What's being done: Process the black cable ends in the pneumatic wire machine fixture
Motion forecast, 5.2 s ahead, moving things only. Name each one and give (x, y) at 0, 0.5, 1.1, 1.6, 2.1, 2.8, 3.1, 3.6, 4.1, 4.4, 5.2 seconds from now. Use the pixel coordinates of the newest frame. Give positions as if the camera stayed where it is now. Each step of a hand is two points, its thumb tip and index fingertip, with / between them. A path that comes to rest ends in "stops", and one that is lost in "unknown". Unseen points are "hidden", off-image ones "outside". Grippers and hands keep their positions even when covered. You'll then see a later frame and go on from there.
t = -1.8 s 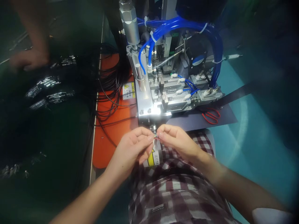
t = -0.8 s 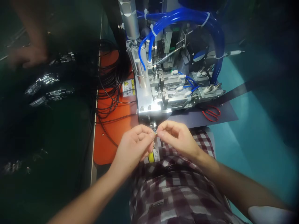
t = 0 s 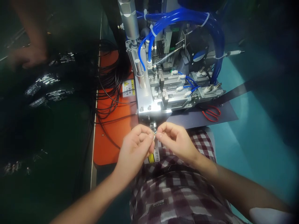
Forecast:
black cable with stripped end: (109, 136) (109, 136) (108, 137) (106, 142) stops
left hand: (154, 133)/(152, 138) (154, 135)/(153, 139) (155, 134)/(152, 140) (157, 136)/(153, 142) (154, 134)/(154, 133) (145, 130)/(153, 126) stops
right hand: (155, 135)/(159, 137) (156, 135)/(160, 137) (156, 130)/(160, 136) (156, 134)/(160, 139) (157, 128)/(163, 135) (156, 122)/(160, 128) (157, 122)/(160, 128) (158, 123)/(160, 128) (158, 124)/(159, 129) (158, 124)/(159, 128) (155, 121)/(161, 128)

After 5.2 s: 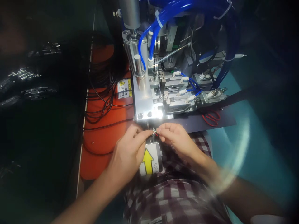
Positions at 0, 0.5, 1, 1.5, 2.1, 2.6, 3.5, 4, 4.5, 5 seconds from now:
right hand: (155, 129)/(162, 137) (158, 127)/(163, 135) (156, 131)/(160, 135) (157, 131)/(161, 135) (157, 136)/(159, 140) (158, 133)/(162, 136) (157, 128)/(165, 137) (153, 128)/(156, 131) (158, 129)/(159, 133) (157, 129)/(158, 133)

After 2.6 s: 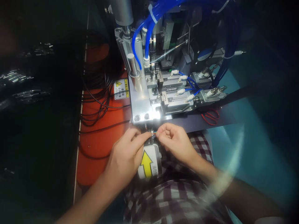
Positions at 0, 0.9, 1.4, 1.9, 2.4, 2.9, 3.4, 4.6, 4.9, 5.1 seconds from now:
black cable with stripped end: (93, 157) (93, 156) (93, 157) (93, 159) (95, 157) (96, 156) (95, 157) (90, 162) stops
left hand: (141, 141)/(151, 135) (141, 141)/(151, 135) (141, 141)/(151, 135) (142, 140)/(151, 135) (142, 140)/(150, 135) (142, 141)/(150, 135) (142, 139)/(149, 135) (138, 141)/(146, 137) (136, 142)/(147, 137) (135, 142)/(147, 137)
right hand: (156, 135)/(160, 138) (156, 130)/(164, 139) (152, 130)/(154, 133) (157, 131)/(157, 135) (156, 131)/(157, 135) (159, 125)/(157, 136) (157, 129)/(158, 137) (155, 128)/(158, 138) stops

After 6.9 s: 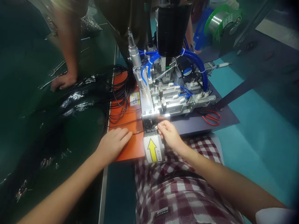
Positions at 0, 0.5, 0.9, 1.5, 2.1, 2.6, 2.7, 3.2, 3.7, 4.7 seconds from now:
black cable with stripped end: (135, 133) (135, 133) (132, 134) (125, 128) stops
black cable with stripped end: hidden hidden hidden hidden (96, 151) (118, 155) (117, 155) (109, 153) (117, 145) (117, 146)
left hand: (123, 137)/(130, 135) (121, 142)/(130, 132) (122, 140)/(130, 132) (106, 128)/(114, 120) (86, 178)/(92, 172) (129, 180)/(136, 176) (133, 187)/(141, 184) (149, 147)/(154, 148) (161, 138)/(161, 142) (160, 139)/(160, 140)
right hand: (157, 124)/(160, 130) (169, 126)/(167, 133) (180, 148)/(180, 154) (186, 159)/(188, 166) (147, 193)/(152, 199) (145, 194)/(143, 200) (156, 190)/(155, 200) (161, 135)/(159, 139) (164, 132)/(165, 136) (163, 137)/(165, 141)

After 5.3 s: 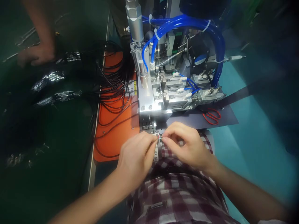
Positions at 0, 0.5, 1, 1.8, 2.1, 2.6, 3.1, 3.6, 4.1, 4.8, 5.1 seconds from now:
black cable with stripped end: (102, 153) (104, 153) (103, 149) (105, 147) (105, 151) (107, 150) (107, 158) (104, 152) (105, 154) (112, 147) (108, 162)
left hand: (155, 144)/(157, 145) (157, 144)/(158, 148) (161, 141)/(159, 134) (159, 142)/(155, 141) (155, 142)/(158, 145) (161, 146)/(162, 149) (164, 149)/(165, 150) (155, 148)/(153, 152) (158, 149)/(150, 156) (159, 151)/(152, 161) (161, 159)/(157, 160)
right hand: (165, 139)/(164, 141) (163, 137)/(164, 141) (159, 137)/(161, 140) (165, 139)/(163, 131) (167, 142)/(167, 147) (166, 143)/(167, 147) (166, 148)/(169, 157) (163, 149)/(164, 157) (161, 155)/(164, 154) (165, 155)/(167, 162) (161, 156)/(170, 176)

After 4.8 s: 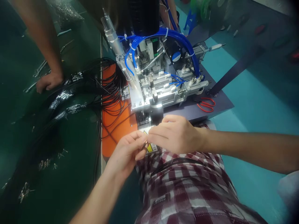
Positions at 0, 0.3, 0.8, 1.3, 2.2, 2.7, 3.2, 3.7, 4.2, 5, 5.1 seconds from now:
black cable with stripped end: (110, 135) (109, 148) (107, 151) (108, 139) (106, 147) (103, 144) stops
left hand: (149, 136)/(145, 145) (152, 142)/(150, 145) (149, 145)/(147, 146) (147, 139)/(145, 146) (145, 142)/(145, 144) (142, 142)/(141, 144) (144, 137)/(141, 144) (141, 136)/(139, 143) (143, 136)/(141, 142) (142, 133)/(141, 129) (145, 134)/(139, 122)
right hand: (152, 136)/(157, 143) (152, 141)/(162, 156) (149, 141)/(157, 152) (148, 140)/(153, 144) (149, 143)/(154, 150) (144, 139)/(151, 145) (149, 139)/(151, 142) (145, 136)/(155, 137) (146, 137)/(158, 140) (155, 120)/(157, 134) (155, 125)/(158, 134)

